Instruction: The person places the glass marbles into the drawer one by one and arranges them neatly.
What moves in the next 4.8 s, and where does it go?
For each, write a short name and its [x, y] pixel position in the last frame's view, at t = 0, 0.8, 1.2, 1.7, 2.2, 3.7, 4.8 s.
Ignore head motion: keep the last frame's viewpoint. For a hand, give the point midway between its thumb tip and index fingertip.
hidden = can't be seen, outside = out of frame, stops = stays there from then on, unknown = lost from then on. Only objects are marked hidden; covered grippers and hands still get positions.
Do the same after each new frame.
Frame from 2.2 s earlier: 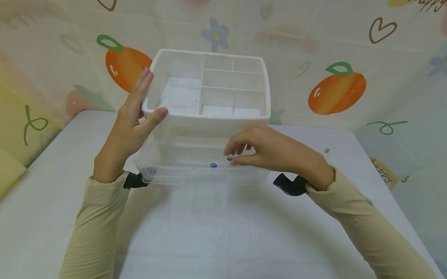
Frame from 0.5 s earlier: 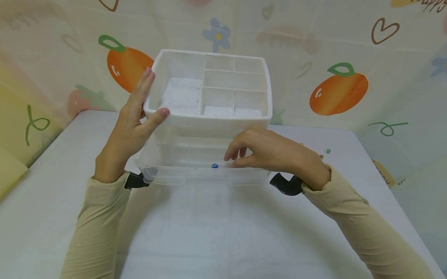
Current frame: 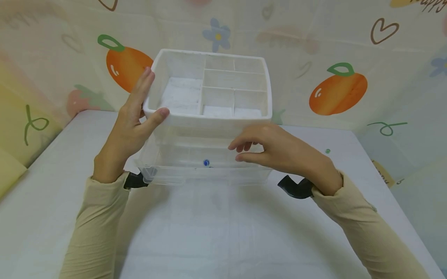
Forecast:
pale amber glass marble: [221, 165] [209, 166] stops
right hand: [230, 156] [230, 154] [256, 147] [287, 156] [293, 157] [300, 167] [304, 177]

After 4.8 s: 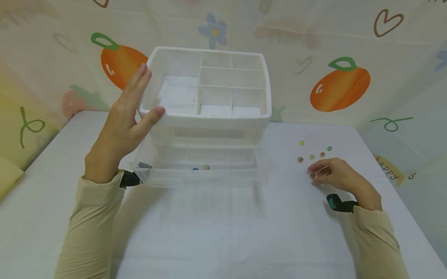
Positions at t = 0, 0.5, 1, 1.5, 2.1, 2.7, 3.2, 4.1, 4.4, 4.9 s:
brown swirled glass marble: [312, 176] [311, 176] [310, 177] [309, 175] [308, 170] [306, 165] [305, 163] [301, 165] stops
right hand: [306, 176] [304, 179] [304, 179] [302, 176] [301, 170] [297, 165] [296, 166] [293, 168] stops

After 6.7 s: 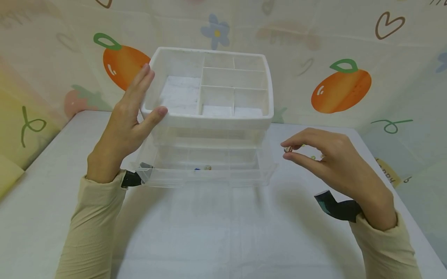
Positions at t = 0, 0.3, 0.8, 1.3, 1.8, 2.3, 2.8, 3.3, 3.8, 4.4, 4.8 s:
brown swirled glass marble: [288, 150] [278, 149] [266, 150] [254, 148] [245, 147] [238, 151] [232, 155] [230, 158] [230, 159] [209, 167] [209, 167]
right hand: [280, 156] [271, 154] [259, 154] [248, 152] [240, 151] [236, 156] [228, 159] [226, 162] [226, 163] [232, 159] [244, 152]

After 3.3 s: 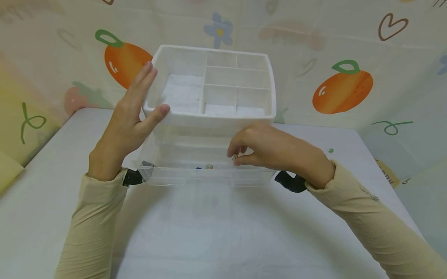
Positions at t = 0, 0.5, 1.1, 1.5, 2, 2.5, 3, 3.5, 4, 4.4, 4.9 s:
brown swirled glass marble: [235, 157] [234, 158] [215, 167] stops
right hand: [228, 162] [228, 163] [234, 158] [246, 151] [262, 147] [275, 150] [280, 151] [286, 153] [285, 154] [284, 155] [289, 157]

